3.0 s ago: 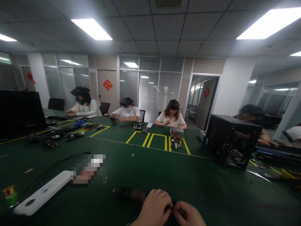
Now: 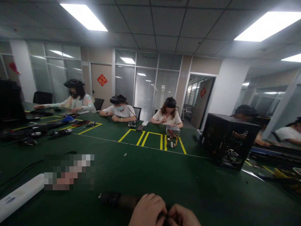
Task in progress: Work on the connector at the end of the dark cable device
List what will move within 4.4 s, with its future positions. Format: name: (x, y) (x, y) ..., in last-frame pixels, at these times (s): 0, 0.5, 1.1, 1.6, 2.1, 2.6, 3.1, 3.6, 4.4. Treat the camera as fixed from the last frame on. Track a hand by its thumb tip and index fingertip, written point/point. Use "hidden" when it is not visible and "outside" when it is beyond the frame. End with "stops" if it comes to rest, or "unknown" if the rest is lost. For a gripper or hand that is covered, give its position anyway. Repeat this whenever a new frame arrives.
left hand: (162, 219)/(165, 215) (164, 212)/(164, 215) (164, 218)/(165, 214) (165, 219)/(165, 215) (166, 218)/(165, 212) (167, 219)/(165, 212) (165, 219)/(165, 213) (165, 219)/(166, 215) (164, 216)/(167, 214)

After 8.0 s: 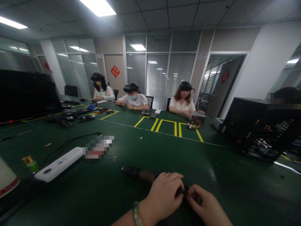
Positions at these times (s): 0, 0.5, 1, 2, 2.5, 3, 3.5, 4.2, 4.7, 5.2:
dark cylindrical device with cable and connector: (151, 178) (151, 177) (151, 177) (151, 179) (150, 181) (150, 182) (150, 182) (153, 173) stops
left hand: (182, 195)/(184, 191) (182, 194)/(184, 191) (182, 195)/(185, 193) (180, 192)/(184, 193) (181, 194)/(184, 192) (183, 198)/(185, 196) (183, 197)/(183, 194) (183, 184)/(182, 182) (182, 182)/(183, 181) (182, 182)/(183, 180)
right hand: (188, 197)/(188, 201) (188, 197)/(189, 201) (187, 197)/(188, 201) (189, 197)/(189, 198) (188, 199)/(189, 199) (190, 200)/(191, 200) (189, 200)/(190, 201) (186, 185)/(186, 186) (185, 185)/(185, 184) (186, 183)/(185, 183)

